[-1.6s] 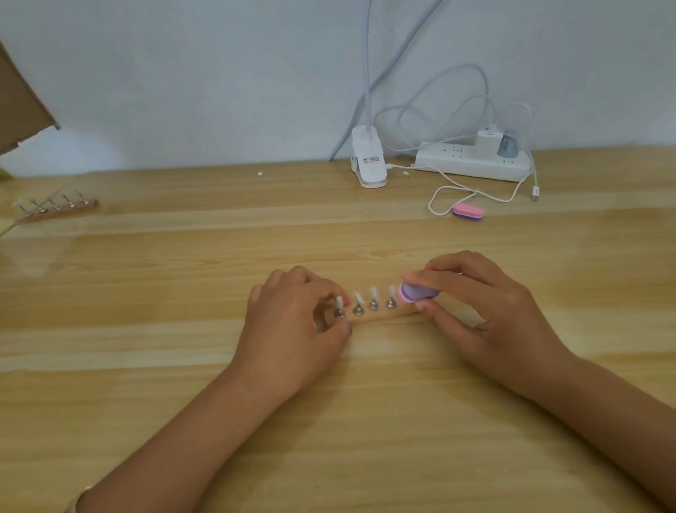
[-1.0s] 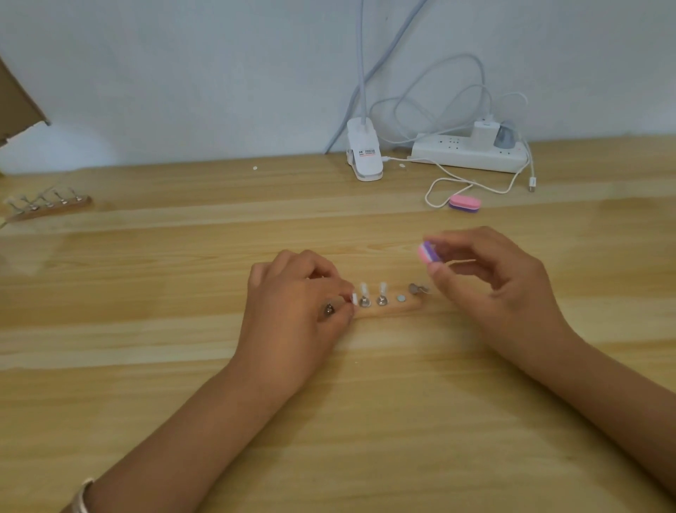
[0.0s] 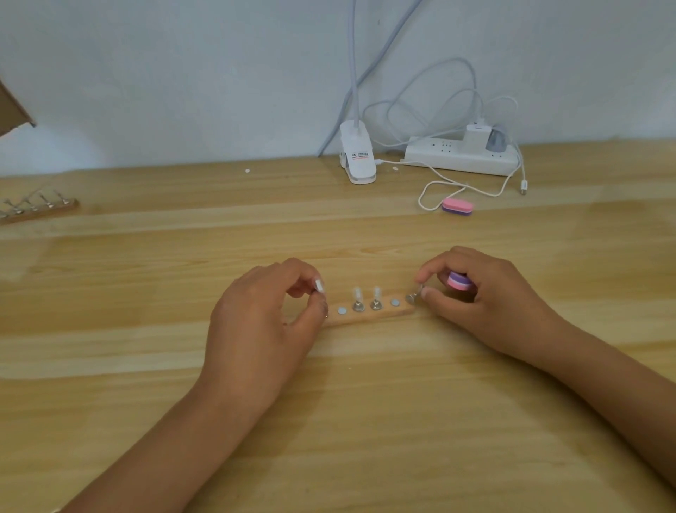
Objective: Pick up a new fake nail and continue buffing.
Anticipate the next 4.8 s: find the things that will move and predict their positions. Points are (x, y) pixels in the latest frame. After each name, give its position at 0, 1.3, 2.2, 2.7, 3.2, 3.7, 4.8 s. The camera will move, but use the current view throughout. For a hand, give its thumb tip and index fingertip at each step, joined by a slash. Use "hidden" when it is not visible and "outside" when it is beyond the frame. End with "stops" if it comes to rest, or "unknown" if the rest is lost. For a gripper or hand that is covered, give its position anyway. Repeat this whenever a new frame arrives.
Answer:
pink and purple nail buffer: (459, 281) (431, 285) (440, 297) (438, 297) (449, 274) (386, 309) (374, 336)
fake nail on metal holder: (320, 290) (333, 292) (332, 294) (331, 294) (351, 301) hidden hidden
fake nail on metal holder: (415, 295) (397, 297) stops
left hand: (319, 293)/(325, 291) (334, 301)/(338, 297) (333, 303)/(338, 301) (335, 300)/(338, 301) (350, 307)/(358, 300) (370, 319)/(385, 305) (364, 322)/(386, 311)
right hand: (424, 294)/(418, 284) (391, 287)/(389, 286) (405, 293)/(404, 298) (398, 295)/(400, 297) (445, 276)/(436, 273) (395, 310)/(380, 287) (391, 320)/(369, 306)

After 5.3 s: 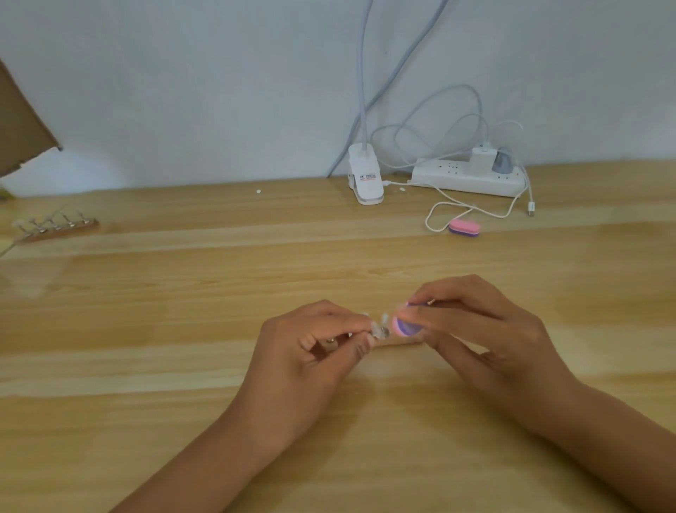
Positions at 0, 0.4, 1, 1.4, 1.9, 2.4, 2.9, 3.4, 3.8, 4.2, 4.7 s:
pink and purple nail buffer: (408, 323) (388, 340) (422, 317) (397, 330) (392, 340) (398, 326) (383, 361) (408, 319) (395, 337) (383, 357) (393, 359)
left hand: (369, 337)/(381, 331) (376, 341)/(386, 333) (376, 340)/(384, 335) (383, 340)/(397, 339) (382, 342)/(400, 359) (370, 331)/(383, 364) (381, 336)/(397, 371) (376, 339)/(389, 370) (390, 350)/(398, 338) (383, 351)/(397, 335) (377, 351)/(395, 339)
right hand: (426, 316)/(405, 303) (407, 333)/(380, 324) (432, 328)/(421, 297) (415, 329)/(394, 307) (411, 330)/(393, 309) (429, 313)/(395, 304) (409, 342)/(374, 327) (430, 313)/(405, 296) (412, 331)/(393, 312) (408, 341)/(383, 331) (417, 343)/(388, 337)

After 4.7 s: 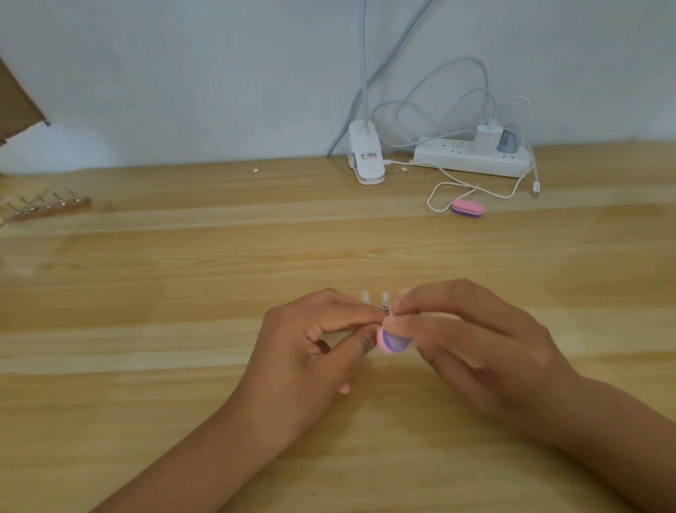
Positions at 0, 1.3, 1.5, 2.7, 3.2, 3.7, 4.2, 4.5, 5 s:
pink and purple nail buffer: (394, 336) (396, 327) (404, 315) (405, 309) (396, 325) (407, 310) (399, 336) (400, 323) (399, 320)
left hand: (378, 328)/(397, 316) (378, 319)/(395, 309) (381, 317)/(393, 310) (377, 312)/(395, 319) (384, 314)/(399, 341) (379, 313)/(381, 352) (380, 317)/(386, 357) (377, 315)/(380, 354) (381, 324)/(390, 355)
right hand: (419, 320)/(390, 314) (417, 315)/(397, 296) (426, 308)/(402, 292) (429, 300)/(402, 292) (418, 314)/(396, 297) (432, 300)/(407, 290) (421, 319)/(397, 312) (426, 304)/(396, 301) (430, 300)/(398, 295)

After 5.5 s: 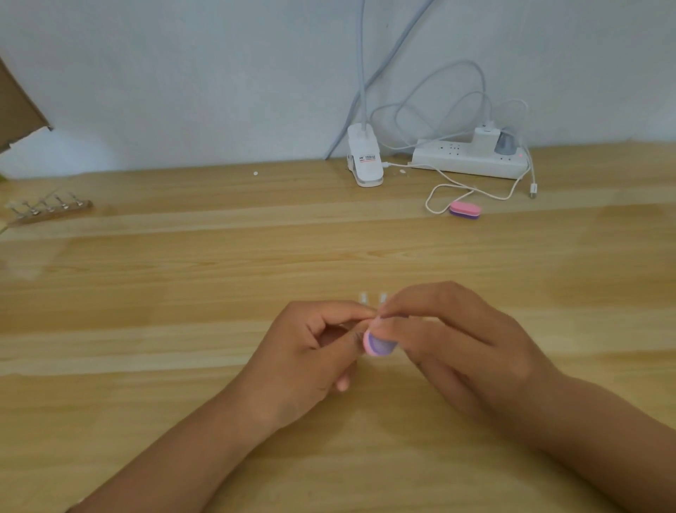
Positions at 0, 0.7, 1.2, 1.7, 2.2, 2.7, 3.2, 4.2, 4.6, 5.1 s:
pink and purple nail buffer: (379, 341) (374, 345) (396, 326) (381, 348) (389, 335) (392, 328) (374, 351) (372, 354) (389, 332) (404, 314)
left hand: (378, 326)/(398, 328) (382, 338)/(395, 325) (381, 336)/(392, 323) (366, 333)/(386, 323) (377, 334)/(388, 322) (378, 330)/(384, 326) (389, 329)/(394, 329) (387, 336)/(397, 324) (378, 327)/(388, 320) (381, 325)/(393, 324)
right hand: (410, 312)/(381, 309) (401, 322)/(375, 316) (420, 309)/(394, 304) (404, 330)/(380, 329) (414, 319)/(390, 313) (414, 317)/(390, 306) (399, 325)/(373, 326) (403, 327)/(375, 326) (419, 312)/(391, 307) (424, 306)/(401, 292)

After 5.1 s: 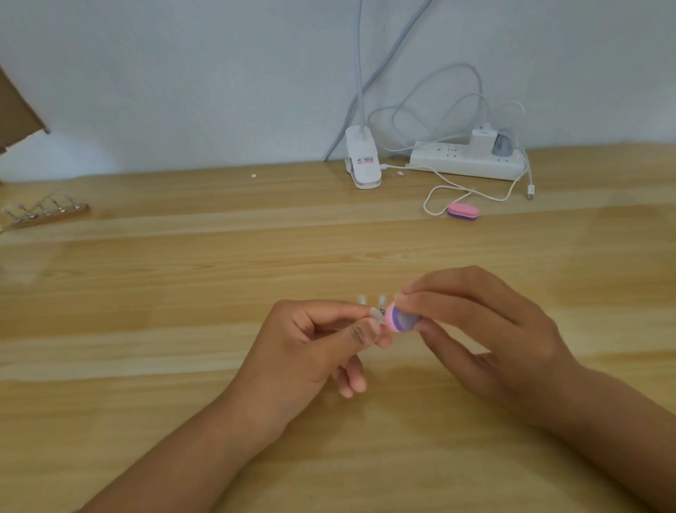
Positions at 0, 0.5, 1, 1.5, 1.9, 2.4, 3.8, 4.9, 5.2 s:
pink and purple nail buffer: (402, 316) (400, 318) (375, 351) (397, 322) (390, 332) (381, 345) (398, 322) (397, 314) (446, 314)
left hand: (380, 327)/(392, 327) (377, 329)/(390, 331) (393, 333)/(398, 335) (386, 332)/(397, 328) (392, 334)/(399, 323) (373, 326)/(389, 323) (389, 333)/(399, 323) (376, 327)/(383, 318) (381, 331)/(388, 324)
right hand: (423, 307)/(400, 294) (426, 300)/(399, 297) (400, 325)/(374, 318) (422, 306)/(397, 299) (414, 314)/(390, 308) (405, 326)/(383, 322) (425, 306)/(398, 301) (413, 313)/(387, 287) (466, 326)/(428, 314)

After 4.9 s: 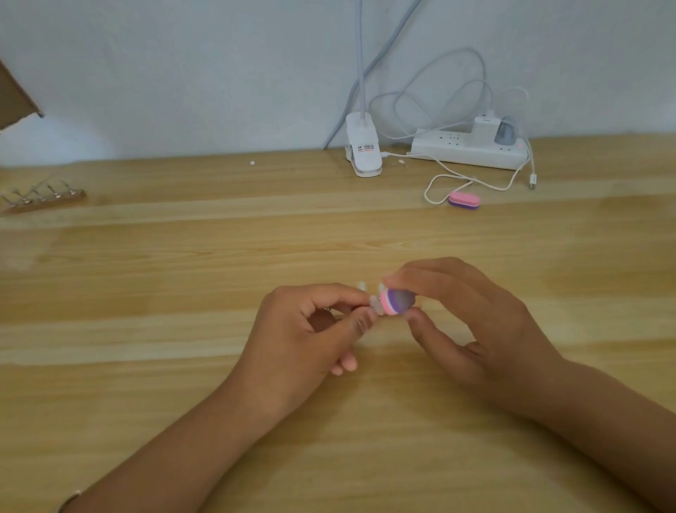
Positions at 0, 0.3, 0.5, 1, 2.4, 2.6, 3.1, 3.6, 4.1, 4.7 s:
pink and purple nail buffer: (397, 300) (447, 300) (448, 307) (443, 324) (445, 305) (442, 306) (440, 304) (436, 300) (432, 303) (438, 278)
fake nail on metal holder: (376, 306) (379, 307) (385, 312) (382, 311) (341, 286) (350, 289) (347, 295) (343, 297) (343, 311) (343, 311)
fake nail on metal holder: (362, 286) (362, 286) (362, 286) (362, 286) (362, 286) (362, 286) (362, 286) (362, 286) (364, 303) (375, 303)
wooden nail display stand: hidden (390, 308) (390, 308) hidden (363, 309) (364, 309) (363, 310) (361, 311) (367, 319) (371, 319)
left hand: (376, 314)/(383, 305) (381, 318)/(388, 310) (386, 321)/(392, 311) (384, 323)/(395, 310) (345, 294)/(347, 280) (359, 292)/(357, 280) (359, 305)/(355, 298) (344, 311)/(347, 301) (365, 314)/(367, 306) (371, 307)/(379, 298)
right hand: (413, 300)/(388, 274) (466, 313)/(429, 301) (432, 317)/(417, 305) (397, 307)/(390, 298) (407, 306)/(398, 304) (406, 306)/(398, 306) (401, 304)/(393, 289) (402, 301)/(391, 278) (403, 301)/(388, 290) (438, 291)/(421, 278)

